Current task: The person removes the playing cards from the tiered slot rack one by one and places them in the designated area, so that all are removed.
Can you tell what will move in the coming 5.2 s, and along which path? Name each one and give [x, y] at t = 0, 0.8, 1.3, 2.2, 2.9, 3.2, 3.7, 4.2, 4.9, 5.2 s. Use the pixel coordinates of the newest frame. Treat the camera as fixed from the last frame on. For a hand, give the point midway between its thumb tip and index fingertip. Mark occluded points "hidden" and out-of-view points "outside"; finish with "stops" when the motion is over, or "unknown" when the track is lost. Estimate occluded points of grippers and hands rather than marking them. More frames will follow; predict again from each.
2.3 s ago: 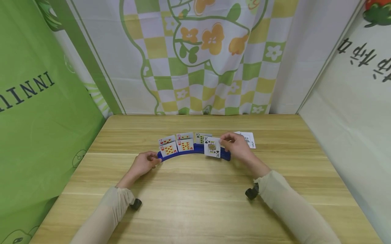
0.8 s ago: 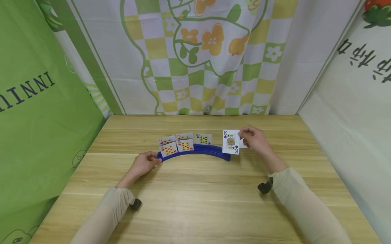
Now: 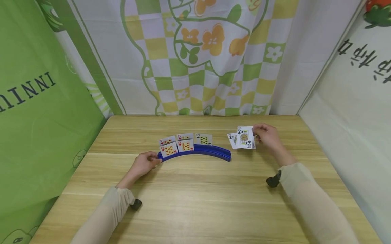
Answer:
king of spades playing card: [244, 138] [255, 136] [256, 138] [257, 142] stops
right hand: [255, 129] [264, 128] [265, 129] [267, 135] [264, 131] [262, 131] [258, 132] [251, 132] [242, 135] [238, 135]

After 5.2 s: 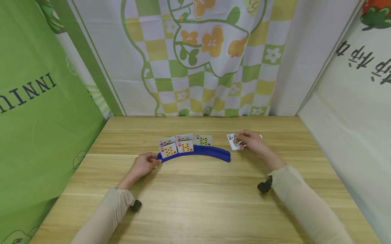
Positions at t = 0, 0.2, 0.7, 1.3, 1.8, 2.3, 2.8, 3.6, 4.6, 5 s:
ten of spades playing card: [203, 141] [203, 141] [203, 141] [203, 141] [203, 141] [203, 141] [203, 141] [206, 139] [220, 136] [227, 135]
right hand: [237, 136] [234, 136] [229, 137] [223, 138] [219, 137] [215, 137] [213, 137] [215, 134] [229, 128] [235, 127]

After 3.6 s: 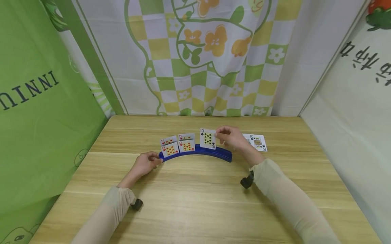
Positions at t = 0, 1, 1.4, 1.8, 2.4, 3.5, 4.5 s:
ten of spades playing card: [208, 139] [222, 136] [229, 135] [235, 134] [244, 135] [259, 138] [265, 143]
right hand: [217, 134] [231, 128] [237, 127] [243, 127] [253, 128] [266, 130] [274, 135]

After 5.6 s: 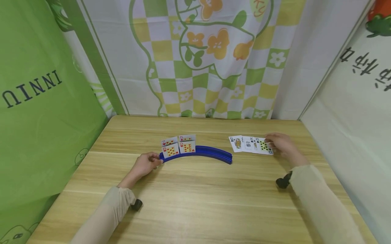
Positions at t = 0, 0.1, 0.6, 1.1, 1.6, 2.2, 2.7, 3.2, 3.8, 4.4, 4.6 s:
right hand: [267, 136] [265, 135] [256, 137] [244, 139] [236, 140] [228, 141] [220, 142] [214, 144] [207, 145] [202, 144] [201, 144]

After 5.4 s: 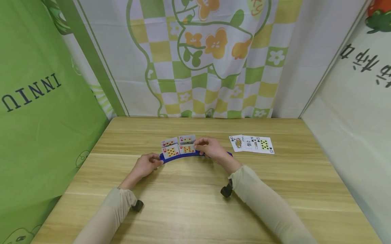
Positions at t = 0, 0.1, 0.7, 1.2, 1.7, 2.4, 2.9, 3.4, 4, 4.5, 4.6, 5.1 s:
ten of hearts playing card: [188, 148] [188, 149] [188, 149] [191, 147] [197, 148] [207, 150] [214, 148] [220, 147] [232, 148] [240, 148] [242, 148] [244, 155]
right hand: [197, 145] [197, 145] [197, 145] [202, 142] [206, 141] [215, 140] [222, 139] [229, 138] [240, 139] [249, 139] [251, 139] [251, 145]

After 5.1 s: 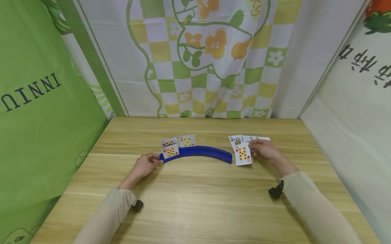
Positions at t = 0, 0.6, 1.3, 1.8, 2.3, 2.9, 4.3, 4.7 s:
right hand: [250, 145] [252, 147] [247, 144] [241, 142] [230, 138] [219, 137] [199, 136] [197, 137]

